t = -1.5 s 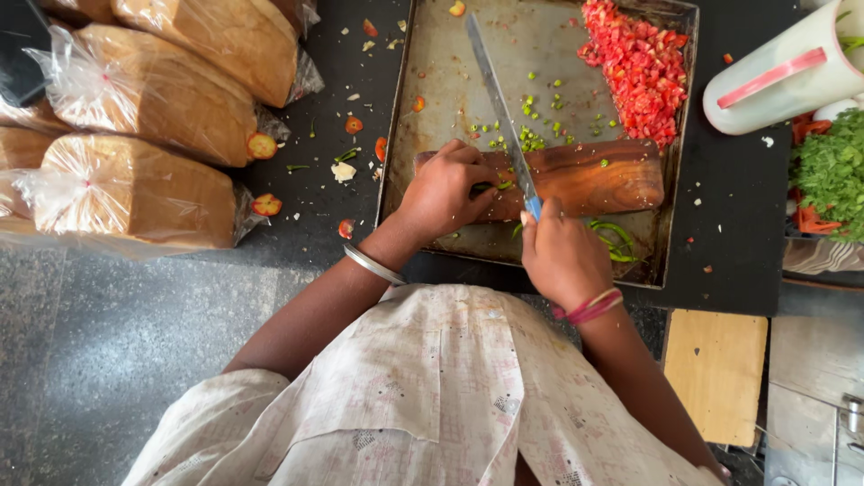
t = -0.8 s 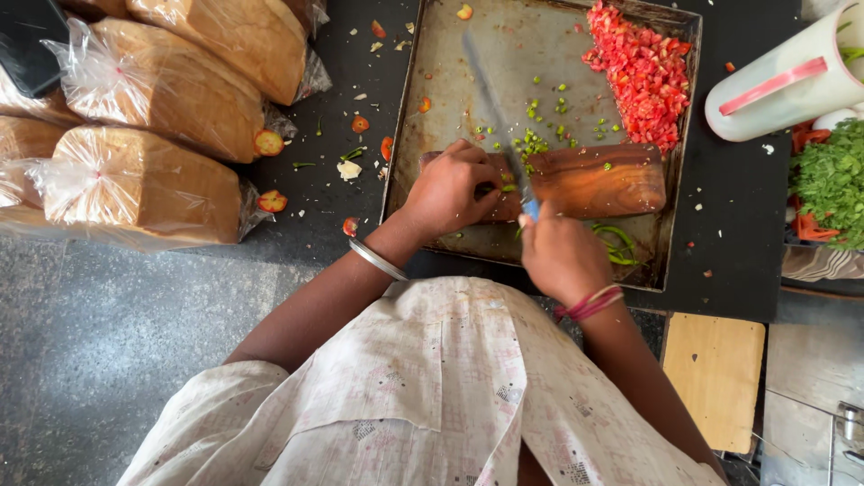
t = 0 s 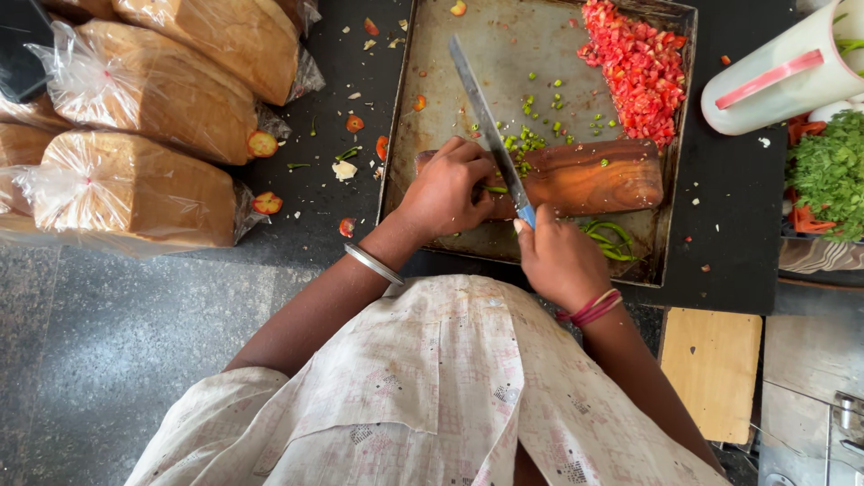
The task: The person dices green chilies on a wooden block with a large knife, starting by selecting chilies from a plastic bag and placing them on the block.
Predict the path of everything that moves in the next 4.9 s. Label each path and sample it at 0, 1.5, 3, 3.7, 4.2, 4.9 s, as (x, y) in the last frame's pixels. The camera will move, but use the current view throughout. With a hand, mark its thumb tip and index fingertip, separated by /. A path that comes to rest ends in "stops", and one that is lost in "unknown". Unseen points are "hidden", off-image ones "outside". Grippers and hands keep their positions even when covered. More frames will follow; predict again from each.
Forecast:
large knife with blue handle: (491, 132) (495, 133) (488, 127) (509, 111) (486, 125) (502, 115)

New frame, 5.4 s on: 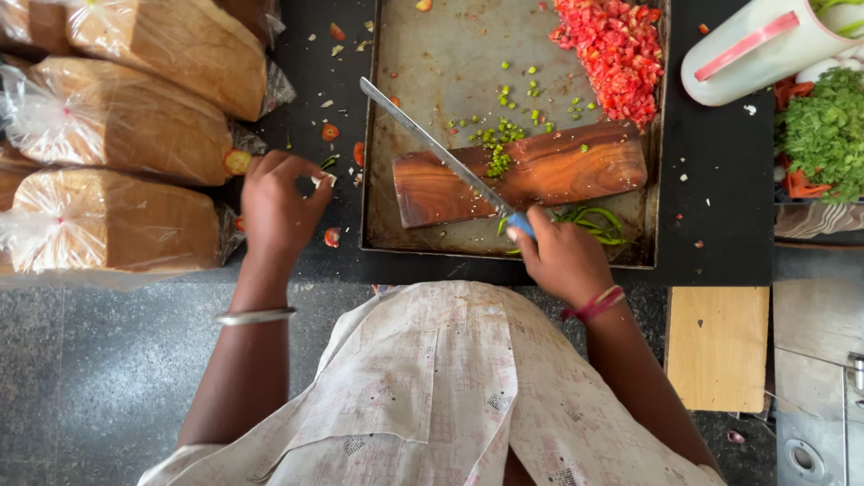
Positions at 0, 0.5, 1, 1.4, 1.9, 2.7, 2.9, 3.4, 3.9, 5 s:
large knife with blue handle: (445, 157) (527, 127) (603, 136) (545, 106) (459, 120) (455, 123) (451, 122) (462, 125) (448, 134) (433, 124)
green chili: (316, 182) (288, 214) stops
green chili: hidden hidden (542, 220) (462, 188) (467, 189) (461, 191) (461, 189) (454, 192) (451, 195) (448, 194)
left hand: (327, 186)/(319, 178) (506, 206)/(503, 187) (522, 221)/(534, 196) (439, 201)/(434, 195) (449, 199)/(465, 184) (459, 198)/(456, 187) (461, 200)/(455, 190) (459, 204)/(461, 182) (462, 199)/(459, 189) (457, 199)/(453, 191)
right hand: (510, 233)/(531, 230) (565, 222)/(585, 220) (608, 245)/(618, 257) (571, 222)/(574, 232) (498, 206)/(521, 207) (492, 220)/(516, 214) (486, 216)/(510, 214) (500, 222)/(526, 220) (488, 221)/(511, 219) (477, 214)/(503, 214)

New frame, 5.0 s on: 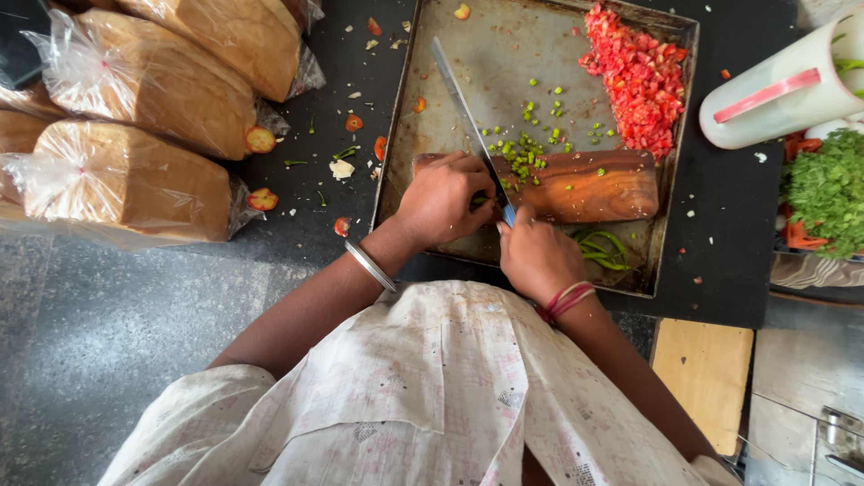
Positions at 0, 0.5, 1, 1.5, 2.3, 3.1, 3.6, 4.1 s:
large knife with blue handle: (474, 132) (473, 129) (492, 124) (483, 138) (482, 138) (487, 128) (481, 137) (474, 173)
green chili: (481, 201) (483, 199) (490, 194) (491, 197) (490, 199) (492, 194) (488, 200) (333, 142)
left hand: (489, 208)/(486, 199) (486, 210)/(486, 197) (488, 209)/(492, 180) (485, 206)/(484, 197) (485, 208)/(486, 198) (485, 203)/(485, 196) (486, 207)/(486, 200) (330, 141)/(331, 133)
right hand: (504, 225)/(529, 229) (502, 222)/(526, 225) (516, 219)/(538, 227) (515, 232)/(537, 234) (511, 232)/(534, 236) (508, 220)/(532, 223) (510, 233)/(534, 236) (533, 265)/(550, 255)

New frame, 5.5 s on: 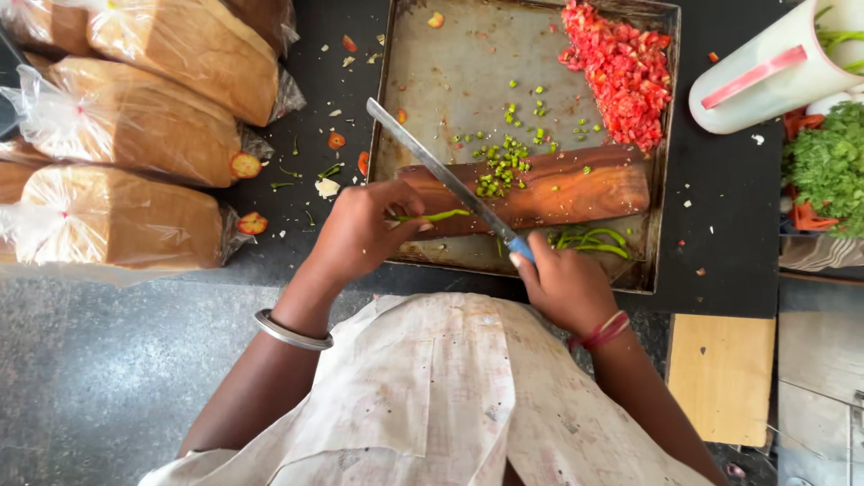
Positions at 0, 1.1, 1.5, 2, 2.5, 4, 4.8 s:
large knife with blue handle: (450, 180) (502, 155) (494, 156) (475, 138) (490, 151) (496, 164) (506, 138)
green chili: (432, 216) (490, 197) (490, 200) (477, 202) stops
left hand: (428, 228)/(420, 210) (481, 208)/(481, 195) (482, 209)/(487, 193) (480, 210)/(484, 198) (484, 209)/(488, 188) stops
right hand: (517, 258)/(535, 256) (534, 243)/(554, 243) (521, 244)/(541, 243) (502, 237)/(524, 234) (513, 241)/(533, 243) (521, 260)/(543, 261) (524, 232)/(540, 237)

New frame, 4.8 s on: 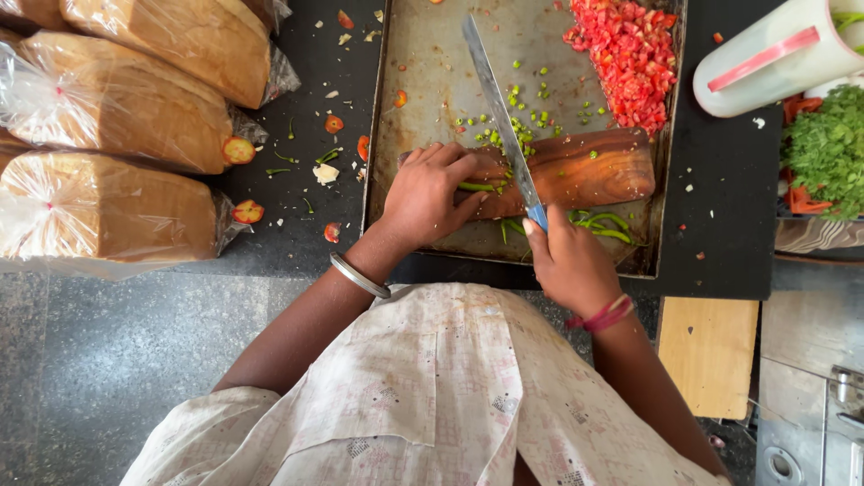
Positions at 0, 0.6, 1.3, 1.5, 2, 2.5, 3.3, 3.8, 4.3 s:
large knife with blue handle: (506, 124) (491, 145) (478, 125) (471, 119) (488, 127) (478, 117) (484, 128) (487, 122) (466, 125)
left hand: (482, 201)/(489, 173) (478, 200)/(478, 189) (478, 205)/(480, 193) (480, 203)/(482, 190) (478, 203)/(481, 186) (479, 201)/(481, 186) (476, 203)/(475, 189) stops
right hand: (526, 222)/(543, 226) (522, 239)/(544, 241) (504, 223)/(530, 221) (501, 220)/(527, 220) (514, 223)/(538, 225) (502, 214)/(527, 215) (508, 228)/(531, 232) (512, 217)/(535, 228) (500, 217)/(526, 218)

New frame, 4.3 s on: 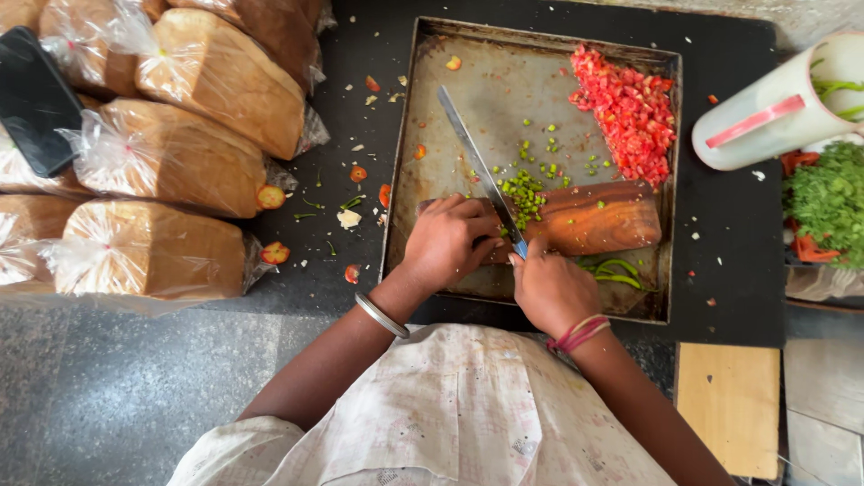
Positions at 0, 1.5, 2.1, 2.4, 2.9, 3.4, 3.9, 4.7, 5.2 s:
large knife with blue handle: (483, 173) (487, 172) (487, 180) (485, 170) (478, 166) (480, 175) (480, 176) (806, 247) (491, 182)
right hand: (515, 259)/(540, 260) (518, 258)/(542, 257) (519, 270)/(544, 271) (515, 254)/(540, 256) (510, 256)/(535, 251) (512, 263)/(535, 265) (511, 258)/(535, 259) (848, 210)/(804, 214) (520, 277)/(541, 280)

